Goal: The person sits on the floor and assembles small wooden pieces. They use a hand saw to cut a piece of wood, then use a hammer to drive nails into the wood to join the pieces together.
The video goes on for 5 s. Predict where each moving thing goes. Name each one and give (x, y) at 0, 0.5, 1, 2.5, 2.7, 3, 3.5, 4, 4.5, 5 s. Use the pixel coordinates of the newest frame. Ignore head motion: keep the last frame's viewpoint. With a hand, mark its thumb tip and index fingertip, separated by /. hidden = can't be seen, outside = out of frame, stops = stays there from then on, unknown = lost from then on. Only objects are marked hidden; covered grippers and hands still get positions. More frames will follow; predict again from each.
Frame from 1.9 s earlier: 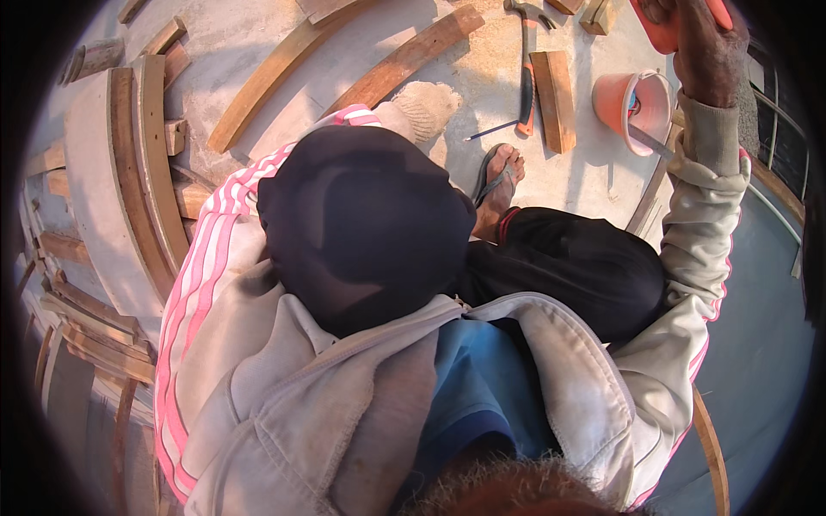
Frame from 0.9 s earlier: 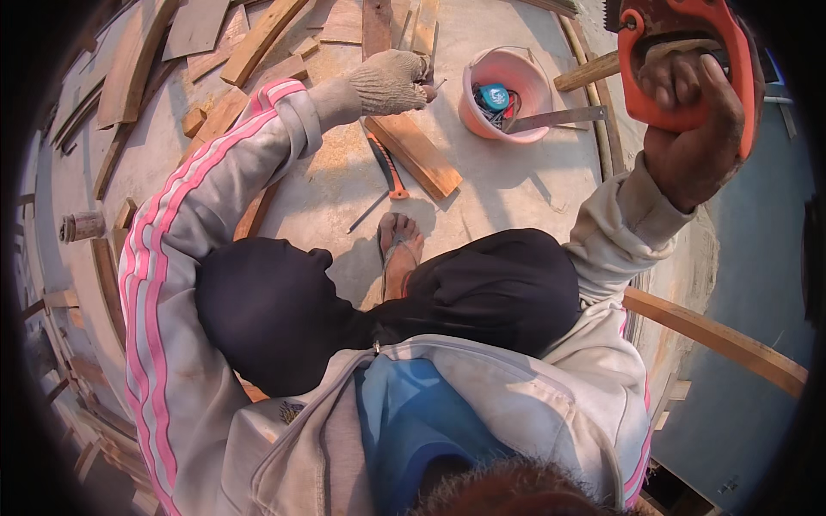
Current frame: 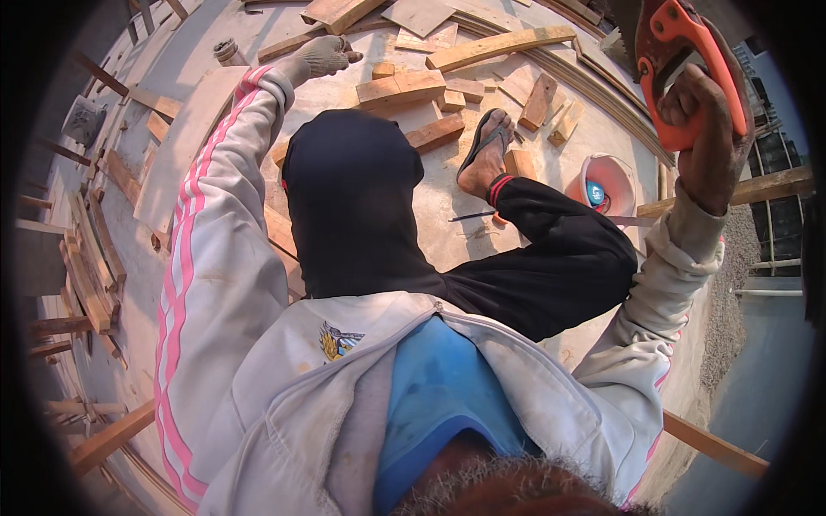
hand saw with orange handle: (678, 52) (471, 56) (416, 90) (405, 96) (403, 100) (407, 97) (413, 107) (410, 102) (408, 93) (405, 86)
left hand: (361, 55)/(344, 58) (360, 73)/(353, 70) (385, 83)/(375, 85) (384, 94)/(374, 85) (383, 114)/(373, 84) (385, 112)/(372, 89) (384, 112)/(372, 93) (388, 112)/(374, 92) (382, 114)/(368, 95) (381, 113)/(369, 92)
right hand: (690, 67)/(680, 44) (482, 94)/(497, 60) (431, 129)/(442, 98) (414, 128)/(418, 103) (412, 134)/(418, 109) (416, 134)/(422, 106) (440, 141)/(442, 115) (439, 138)/(441, 110) (428, 129)/(430, 105) (426, 120)/(428, 99)

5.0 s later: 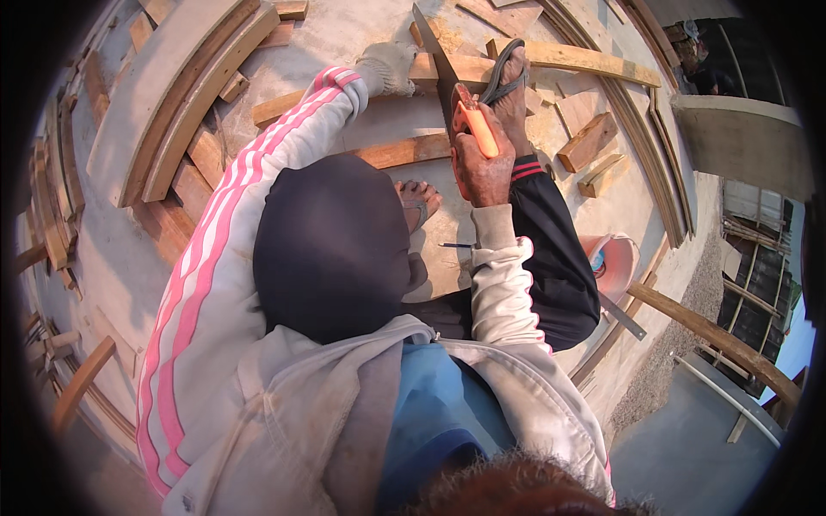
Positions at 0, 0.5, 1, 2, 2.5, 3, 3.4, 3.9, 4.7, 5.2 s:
hand saw with orange handle: (458, 93) (456, 92) (457, 96) (456, 96) (450, 104) (450, 103) (454, 81) (453, 84) (455, 142) (453, 129)
short wooden block: (421, 68) (420, 67) (420, 66) (420, 65) (410, 63) (413, 63) (424, 65) (422, 63) (406, 61) (406, 61)
right hand: (466, 155)/(479, 122) (459, 152)/(472, 118) (464, 156)/(476, 120) (464, 156)/(475, 121) (462, 165)/(475, 129) (461, 163)/(475, 127) (457, 132)/(466, 103) (460, 139)/(471, 109) (465, 204)/(481, 166) (464, 190)/(479, 152)

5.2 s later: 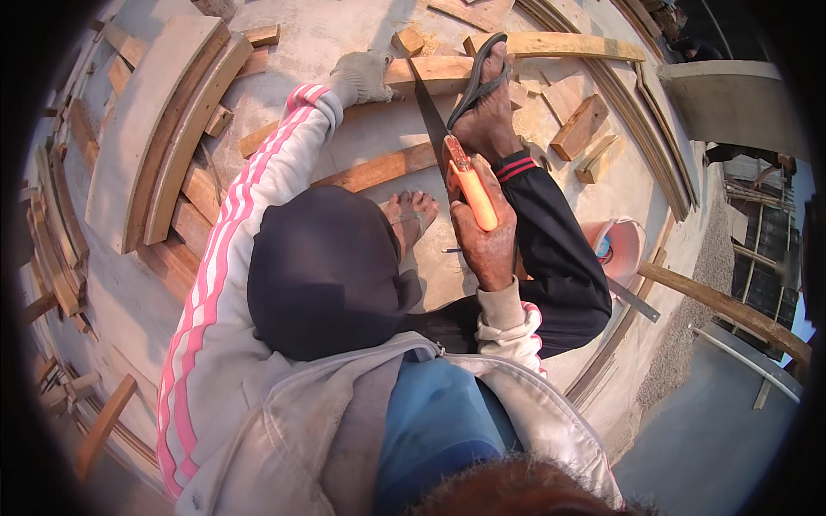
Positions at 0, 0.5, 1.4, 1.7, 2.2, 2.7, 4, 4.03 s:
hand saw with orange handle: (448, 139) (454, 121) (457, 145) (467, 171) (515, 143) (638, 414) hidden hidden
short wooden block: (398, 72) (413, 75) (402, 70) (404, 71) (409, 70) hidden (473, 110) (469, 108)
left hand: (408, 97)/(396, 67) (409, 99)/(398, 69) (403, 94)/(391, 66) (405, 95)/(392, 65) (407, 90)/(392, 58) (413, 187)/(409, 166) (470, 113)/(445, 97) (469, 116)/(444, 100)
right hand: (464, 201)/(476, 160) (463, 179)/(473, 142) (467, 207)/(478, 165) (470, 226)/(483, 184) (521, 225)/(545, 179) (591, 416)/(620, 419) (584, 176)/(602, 160) (545, 144)/(568, 128)

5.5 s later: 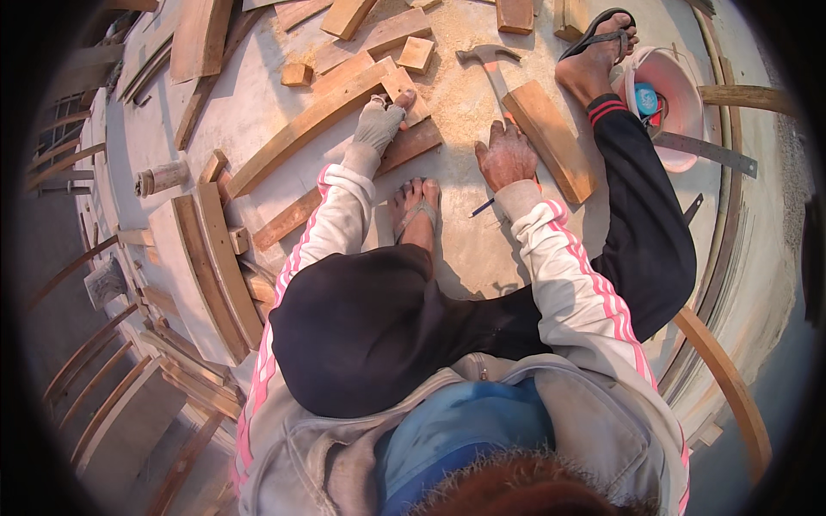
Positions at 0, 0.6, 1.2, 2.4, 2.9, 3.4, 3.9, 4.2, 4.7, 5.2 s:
claw hammer with orange and black grip: (497, 90) (501, 106) (439, 127) (470, 138) (464, 133) (455, 139) (454, 149) (451, 121) (429, 135) (442, 138)
short wooden block: (405, 97) (414, 100) (421, 103) (413, 101) stops
long curved reddish wooden beam: (316, 203) (316, 203) (316, 203) (316, 203) (316, 203) (283, 231) (300, 214) stops
left hand: (409, 95)/(390, 105) (415, 106)/(395, 98) (409, 110)/(403, 99) (418, 117)/(403, 121) (416, 120)/(410, 124) (421, 148)/(399, 129) (424, 160)/(402, 139) (422, 132)/(409, 134) (414, 131)/(409, 132) (415, 131)/(399, 135)
right hand: (478, 145)/(498, 124) (511, 150)/(512, 137) (486, 182)/(487, 144) (495, 162)/(489, 172) (488, 169)/(488, 173) (488, 181)/(492, 170) (489, 193)/(496, 184) (487, 169)/(493, 151) (476, 170)/(484, 152) (479, 175)/(487, 151)

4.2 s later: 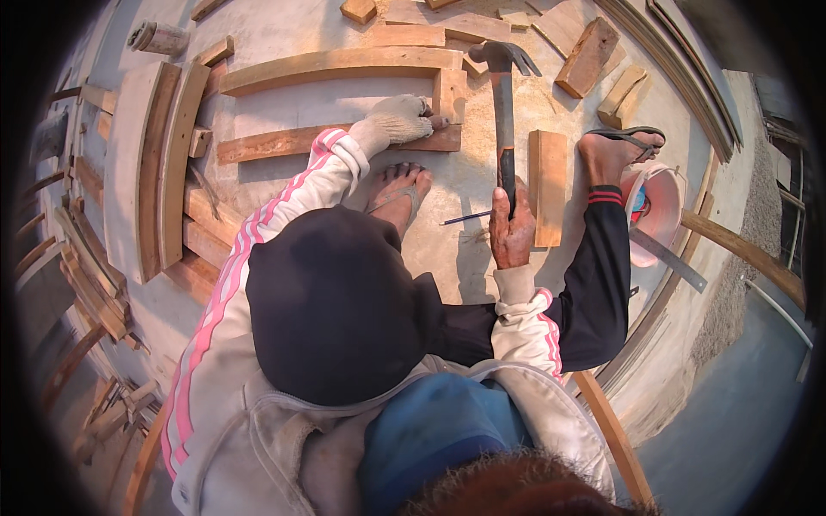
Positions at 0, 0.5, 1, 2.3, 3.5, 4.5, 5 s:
claw hammer with orange and black grip: (505, 135) (472, 134) (472, 141) (487, 161) (480, 182) (471, 173) (478, 185)
left hand: (443, 125)/(425, 120) (436, 120)/(426, 117) (435, 120)/(413, 115) (432, 108)/(408, 105) (434, 111)/(408, 105) (433, 118)/(410, 108) (437, 116)/(423, 103)
right hand: (499, 189)/(506, 175) (482, 184)/(493, 171) (482, 189)/(495, 172) (481, 191)/(471, 201) (471, 213)/(460, 222) (469, 203)/(461, 211) (475, 213)/(464, 220)

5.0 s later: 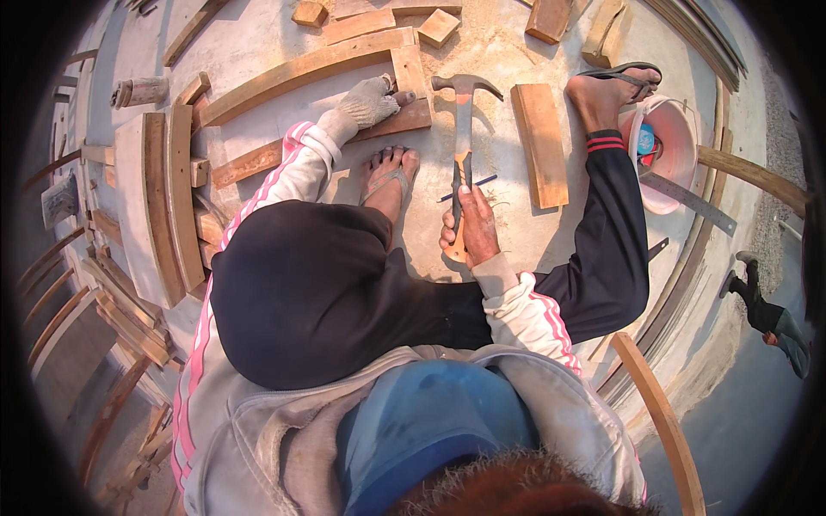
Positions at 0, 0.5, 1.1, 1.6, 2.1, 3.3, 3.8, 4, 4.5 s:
claw hammer with orange and black grip: (463, 155) (447, 107) (499, 122) (479, 111) stops
metal try square: (689, 200) (689, 200) (689, 200) (689, 200) (697, 205) (684, 197) (685, 113) (678, 137) (631, 118)
left hand: (410, 95)/(397, 86) (410, 89)/(396, 91) (396, 76)/(378, 90) (391, 75)/(375, 92) (398, 84)/(379, 97) (397, 82)/(384, 91) (388, 82)/(369, 95) (394, 84)/(382, 88) (391, 85)/(374, 95)
right hand: (464, 185)/(456, 194) (454, 154)/(463, 135) (485, 139)/(476, 145) (643, 143)/(645, 136) (645, 158)/(643, 159) (705, 206)/(696, 206) (683, 112)/(679, 109) (676, 126)/(666, 125) (644, 154)/(642, 163)

